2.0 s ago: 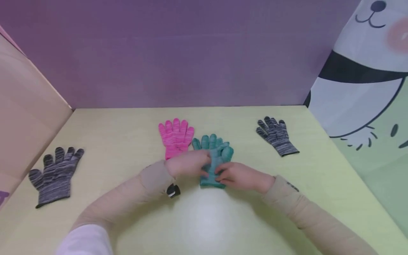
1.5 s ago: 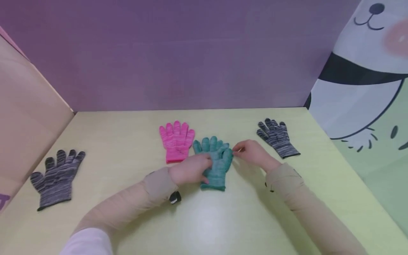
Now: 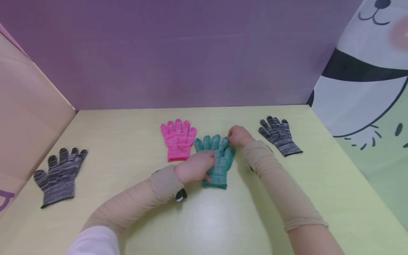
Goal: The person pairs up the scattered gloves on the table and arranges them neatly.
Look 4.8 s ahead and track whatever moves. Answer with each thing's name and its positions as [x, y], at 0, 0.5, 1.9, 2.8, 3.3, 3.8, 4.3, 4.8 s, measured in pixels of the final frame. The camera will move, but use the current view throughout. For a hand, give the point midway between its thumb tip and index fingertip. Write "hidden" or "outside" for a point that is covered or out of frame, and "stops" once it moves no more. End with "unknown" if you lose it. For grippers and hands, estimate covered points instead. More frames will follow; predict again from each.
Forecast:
right hand: [230, 139] [231, 135] [224, 140] [230, 139] [234, 150] [231, 152] [233, 150] [234, 148]

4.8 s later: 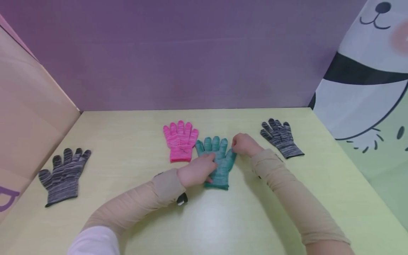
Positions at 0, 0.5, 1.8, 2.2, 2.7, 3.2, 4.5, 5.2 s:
right hand: [235, 149] [230, 154] [227, 156] [230, 162] [257, 152] [266, 145] [230, 146] [226, 144]

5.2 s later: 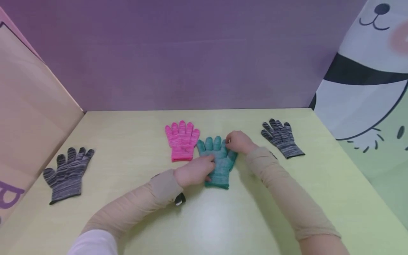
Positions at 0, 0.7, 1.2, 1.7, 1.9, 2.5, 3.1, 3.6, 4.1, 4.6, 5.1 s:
gray striped knit glove: [282, 137] [282, 137] [282, 137] [282, 137] [282, 137] [280, 138] [279, 138] [279, 138] [278, 136] [281, 125] [266, 115]
right hand: [227, 143] [228, 147] [235, 142] [265, 139] [274, 142] [286, 149] [286, 153] [287, 154] [289, 149] [295, 128] [282, 109]

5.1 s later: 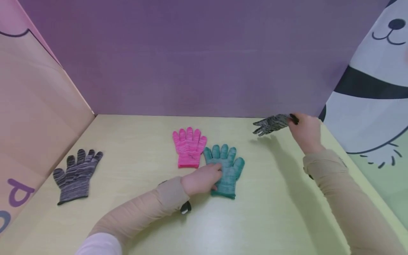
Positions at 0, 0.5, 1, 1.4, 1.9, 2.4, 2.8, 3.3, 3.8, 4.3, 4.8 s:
gray striped knit glove: [275, 123] [254, 131] [251, 139] stops
left hand: [220, 186] [221, 185] [221, 185] [221, 185] [221, 185] [221, 185] [220, 185] [219, 186] [221, 185] [214, 182] [200, 175]
right hand: [292, 118] [267, 127] [257, 146] [252, 149] [249, 154] stops

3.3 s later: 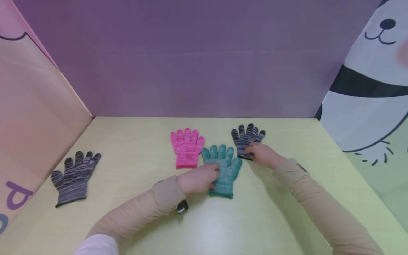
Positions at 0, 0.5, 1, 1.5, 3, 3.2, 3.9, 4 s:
left hand: [217, 185] [219, 185] [212, 181] [198, 175] unknown

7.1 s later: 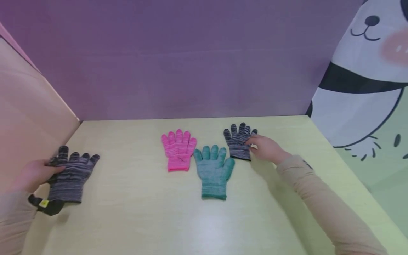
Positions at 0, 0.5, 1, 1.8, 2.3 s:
gray striped knit glove: hidden hidden [72, 172] [120, 146] [183, 136]
right hand: [249, 146] [285, 150] [303, 155] stops

